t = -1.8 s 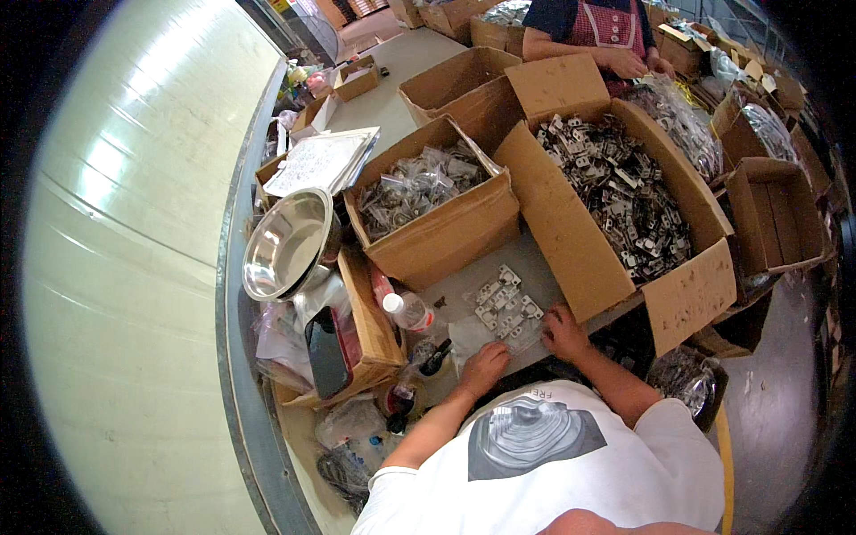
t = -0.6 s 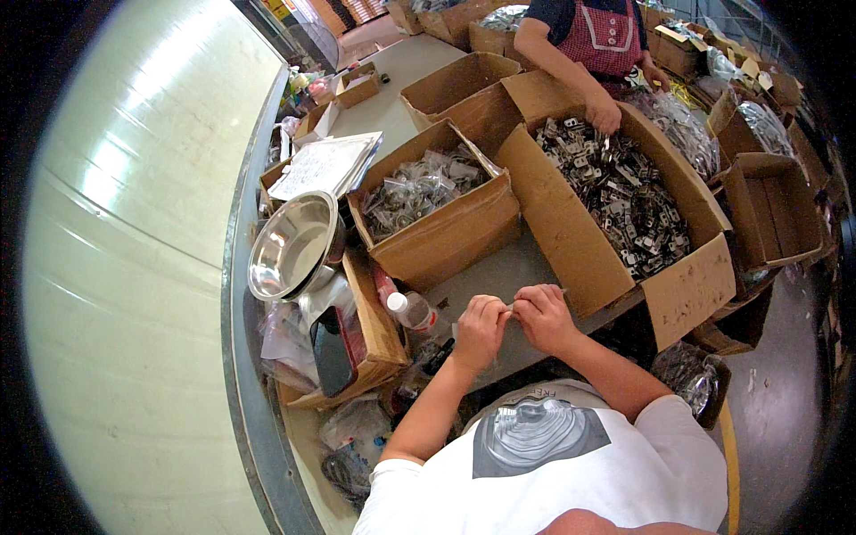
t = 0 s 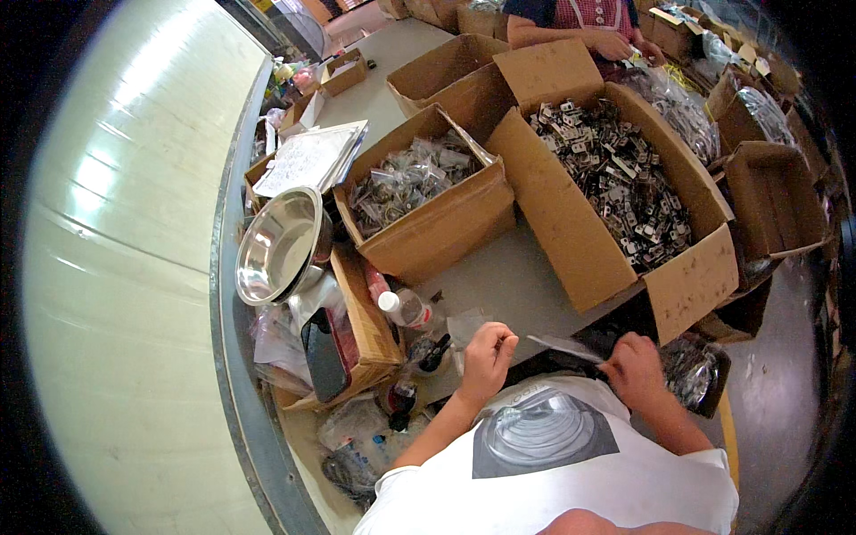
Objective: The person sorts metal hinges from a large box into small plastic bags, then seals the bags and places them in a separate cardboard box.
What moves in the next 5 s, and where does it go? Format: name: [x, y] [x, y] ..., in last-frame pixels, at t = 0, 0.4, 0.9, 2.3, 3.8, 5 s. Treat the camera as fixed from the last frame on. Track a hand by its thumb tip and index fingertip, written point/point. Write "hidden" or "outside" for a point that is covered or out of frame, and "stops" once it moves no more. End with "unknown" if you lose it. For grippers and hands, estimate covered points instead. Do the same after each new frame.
clear plastic bag of hinges: [567, 349] [681, 366] [686, 369] [686, 369] hidden hidden
small clear zip bag: [465, 329] [470, 330] [532, 331] [532, 342] [537, 339] [531, 323]
left hand: [515, 340]/[508, 337] [495, 356]/[479, 341] [515, 349]/[513, 351] [547, 361]/[537, 365] [504, 347]/[523, 335] [535, 334]/[541, 298]
right hand: [604, 370]/[615, 363] [713, 361]/[718, 353] [554, 347]/[552, 342] [547, 340]/[547, 336] [625, 197]/[628, 197] [540, 324]/[538, 312]

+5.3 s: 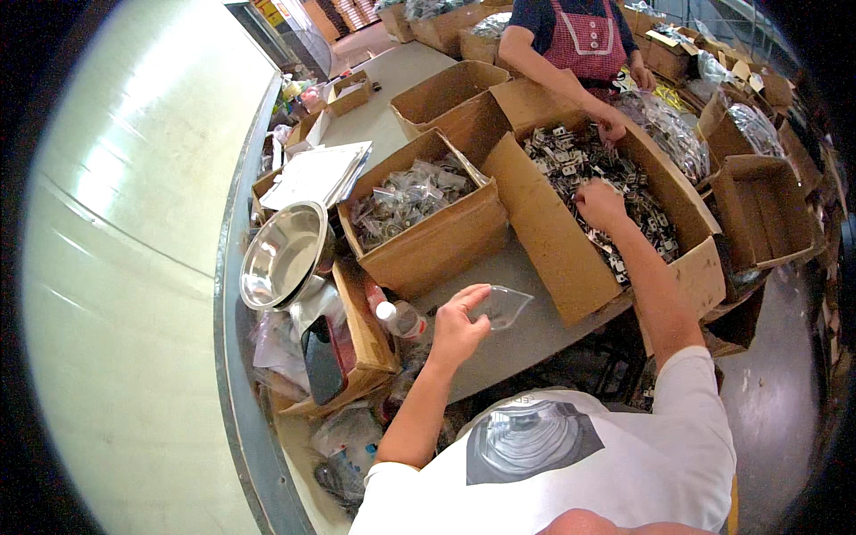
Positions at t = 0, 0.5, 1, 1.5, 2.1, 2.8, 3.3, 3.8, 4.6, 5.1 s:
metal hinge: hidden hidden [616, 194] [522, 335] [506, 322] [511, 323] [496, 318] [496, 318] [496, 318] hidden
metal hinge: hidden hidden hidden hidden hidden hidden hidden hidden [536, 341] [522, 325]
left hand: [482, 319]/[487, 289] [505, 362]/[512, 349] [495, 342]/[504, 330] [504, 347]/[500, 323] [524, 350]/[534, 324] [514, 362]/[531, 335] [510, 361]/[524, 346] [516, 364]/[531, 346] [515, 357]/[520, 330] [532, 362]/[542, 337]
right hand: [583, 207]/[585, 204] [589, 217]/[591, 214] [621, 212]/[631, 213] [544, 334]/[539, 343] [534, 346]/[540, 342] [532, 336]/[536, 315] [581, 299]/[580, 297] [628, 239]/[629, 234] [559, 339]/[559, 342] [535, 344]/[528, 344]

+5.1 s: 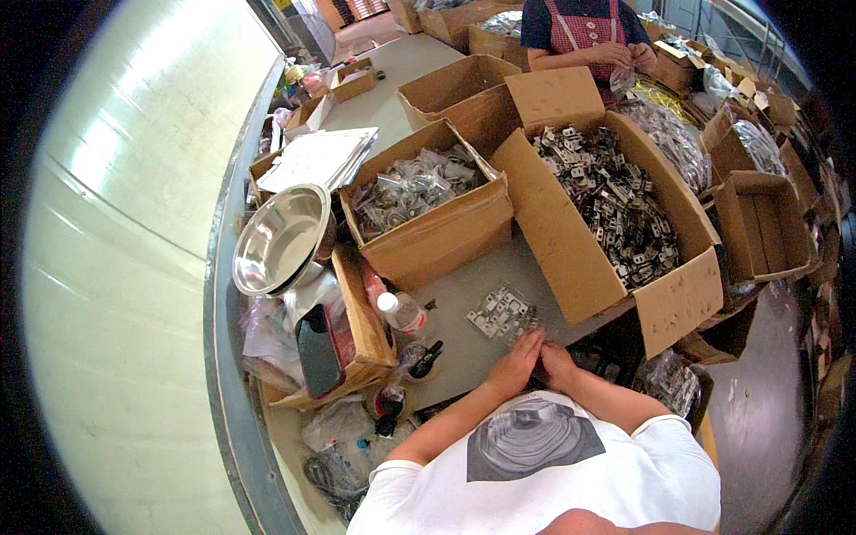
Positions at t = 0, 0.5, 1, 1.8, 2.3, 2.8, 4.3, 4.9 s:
small clear zip bag: [506, 316] [511, 325] [504, 329] [507, 357] [568, 375] [673, 383] hidden hidden
left hand: [529, 361]/[541, 337] [511, 378]/[517, 368] [510, 352]/[508, 349] [474, 351]/[474, 353] [541, 364]/[540, 357] [503, 350]/[494, 337] [503, 113]/[488, 100] [439, 132]/[433, 130]
right hand: [533, 344]/[525, 343] [550, 360]/[551, 352] [524, 355]/[523, 344] [575, 372]/[576, 360] [591, 386]/[589, 378] [618, 407]/[622, 406] [745, 276]/[740, 274] [507, 127]/[502, 112]

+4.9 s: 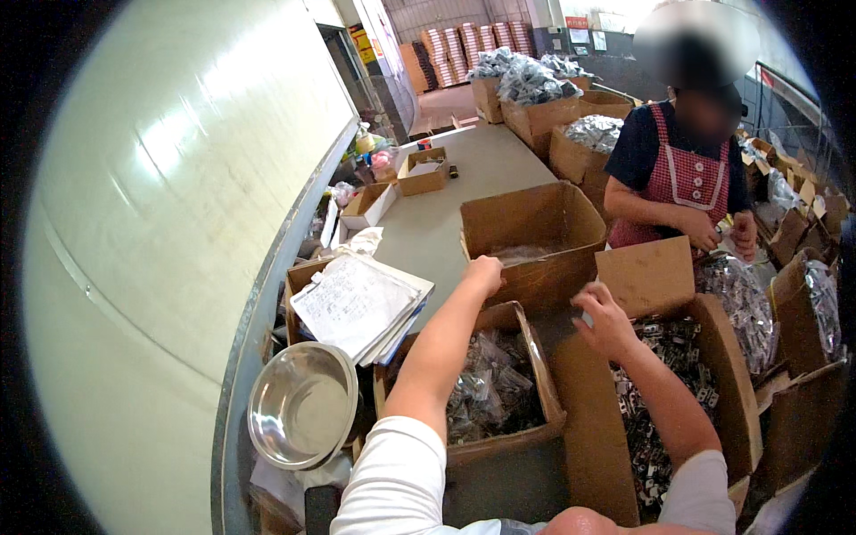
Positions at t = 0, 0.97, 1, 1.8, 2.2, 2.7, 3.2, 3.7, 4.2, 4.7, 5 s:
small clear zip bag: hidden hidden hidden hidden hidden hidden [530, 528] outside outside outside outside
stack of clear zip bags: hidden [498, 298] [498, 298] [500, 215] [533, 491] [521, 501] [524, 510] stops
open cardboard box of empty bags: [532, 243] [498, 261] [500, 259] [543, 253] [521, 263] stops
left hand: [500, 286]/[494, 280] [500, 285]/[498, 262] [504, 289]/[502, 267] [484, 230]/[476, 225] [510, 493]/[508, 480] [508, 486]/[492, 464] [532, 519]/[532, 518] outside outside outside [522, 519]/[522, 520]
right hand: [580, 319]/[578, 300] [525, 317]/[523, 316] [528, 316]/[526, 315] [548, 270]/[550, 251] [624, 411]/[623, 401] outside/[597, 533] outside outside outside outside outside

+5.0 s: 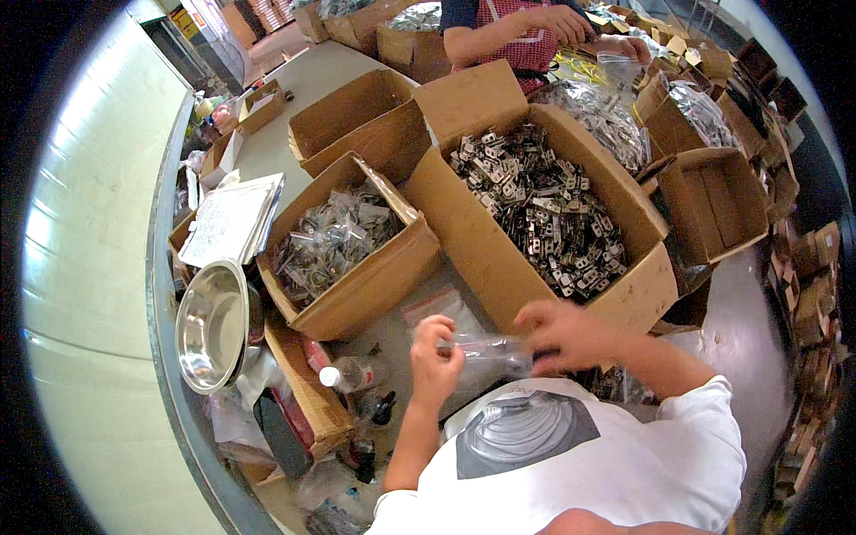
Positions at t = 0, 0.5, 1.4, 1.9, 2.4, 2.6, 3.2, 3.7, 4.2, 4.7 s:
small clear zip bag: [484, 352] [481, 351] [412, 330] [436, 326] [445, 326] [440, 325] [439, 324] [440, 326] [449, 319] [445, 325]
metal hinge: hidden hidden [552, 266] [454, 323] [430, 336] [430, 336] [430, 336] [430, 336] hidden hidden
metal hinge: hidden hidden hidden hidden hidden hidden [479, 363] [452, 329] stops
left hand: [443, 337]/[443, 337] [446, 360]/[468, 347] [442, 369]/[445, 350] [453, 360]/[449, 336] [455, 357]/[455, 351] [450, 357]/[452, 351] [447, 362]/[444, 340] [457, 366]/[463, 340] [470, 367]/[473, 339] [452, 355]/[438, 337]
right hand: [537, 363]/[523, 347] [615, 260]/[611, 256] [583, 263]/[583, 263] [459, 351]/[460, 353] [561, 228]/[573, 223] [569, 223]/[582, 218] [505, 353]/[504, 358] [470, 348]/[471, 351] [463, 360]/[463, 351] [493, 388]/[470, 384]

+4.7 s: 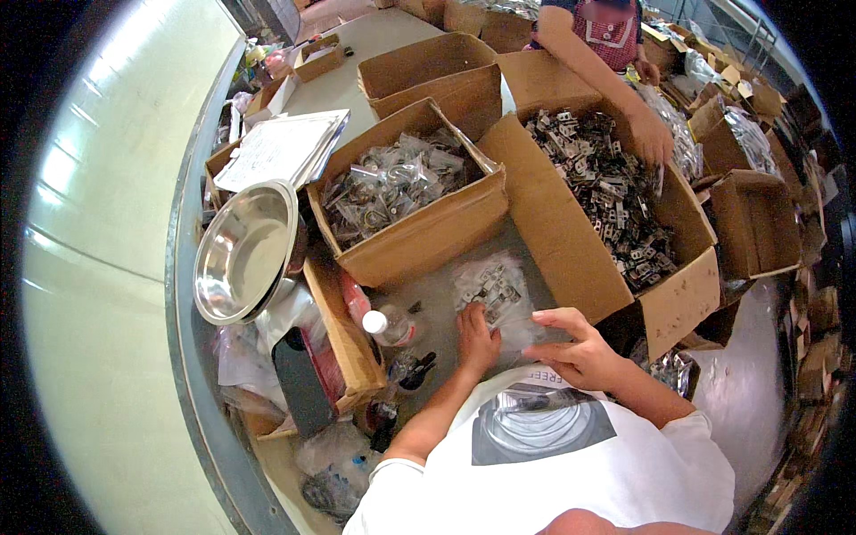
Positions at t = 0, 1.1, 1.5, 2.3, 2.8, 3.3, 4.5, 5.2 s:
small clear zip bag: [491, 294] [496, 296] [490, 296] [493, 292] [495, 292] [500, 295] [515, 345] [619, 372]
metal hinge: hidden hidden hidden [512, 329] [506, 305] [507, 307] hidden hidden
left hand: [493, 327]/[483, 305] [495, 329]/[494, 312] [492, 340]/[498, 330] [490, 335]/[498, 308] [507, 342]/[520, 314] [512, 356]/[527, 326] [514, 347]/[511, 344] [516, 302]/[513, 297]
right hand: [547, 360]/[529, 350] [624, 247]/[625, 232] [627, 231]/[630, 224] [525, 331]/[527, 339] [512, 322]/[507, 328] [508, 354]/[501, 346] [534, 355]/[539, 348] [648, 400]/[657, 395]

